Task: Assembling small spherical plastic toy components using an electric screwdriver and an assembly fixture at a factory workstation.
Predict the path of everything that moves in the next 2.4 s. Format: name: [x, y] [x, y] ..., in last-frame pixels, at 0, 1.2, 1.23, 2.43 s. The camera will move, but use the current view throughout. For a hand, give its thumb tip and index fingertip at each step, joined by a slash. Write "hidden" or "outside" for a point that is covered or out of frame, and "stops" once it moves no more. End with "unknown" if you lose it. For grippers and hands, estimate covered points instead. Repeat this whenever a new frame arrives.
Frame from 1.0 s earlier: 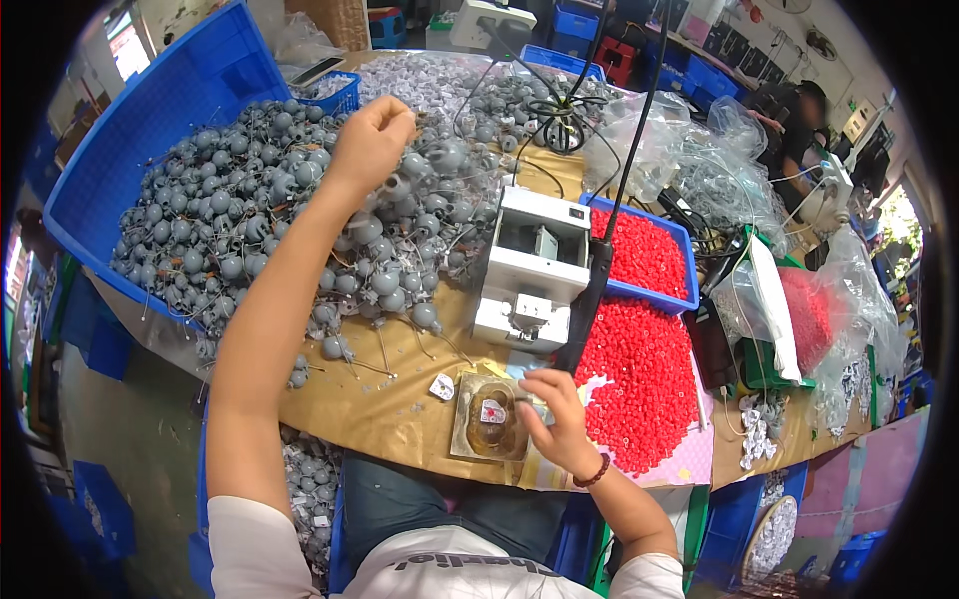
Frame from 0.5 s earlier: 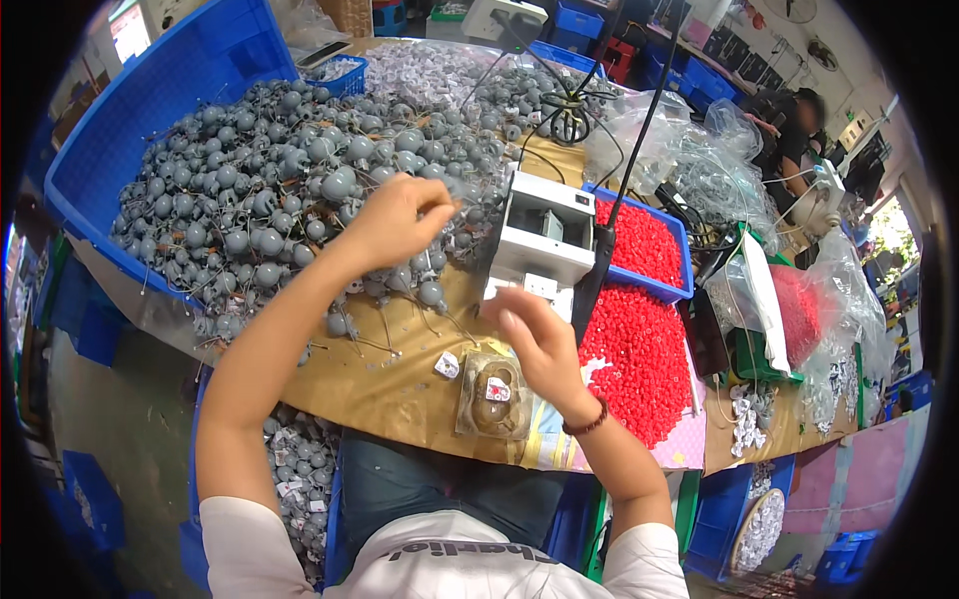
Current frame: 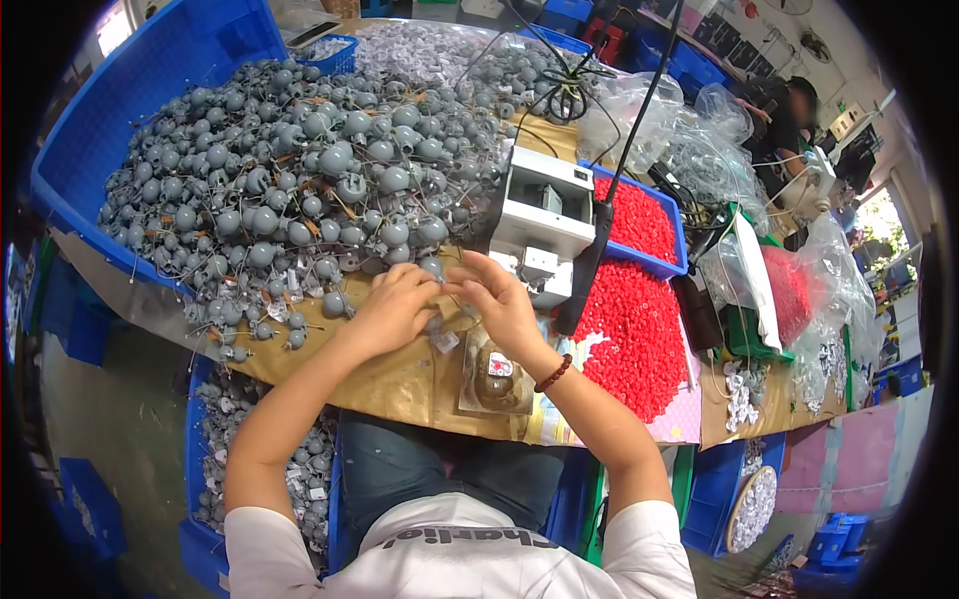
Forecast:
small grey plastic ball with wire: hidden [470, 410] [471, 410] [551, 349]
left hand: [431, 315]/[439, 293] [480, 416]/[483, 395] [480, 417]/[483, 396] [482, 394]/[497, 368]
right hand: [468, 282]/[462, 256] [511, 387]/[498, 366] [510, 388]/[498, 366] [538, 365]/[546, 344]

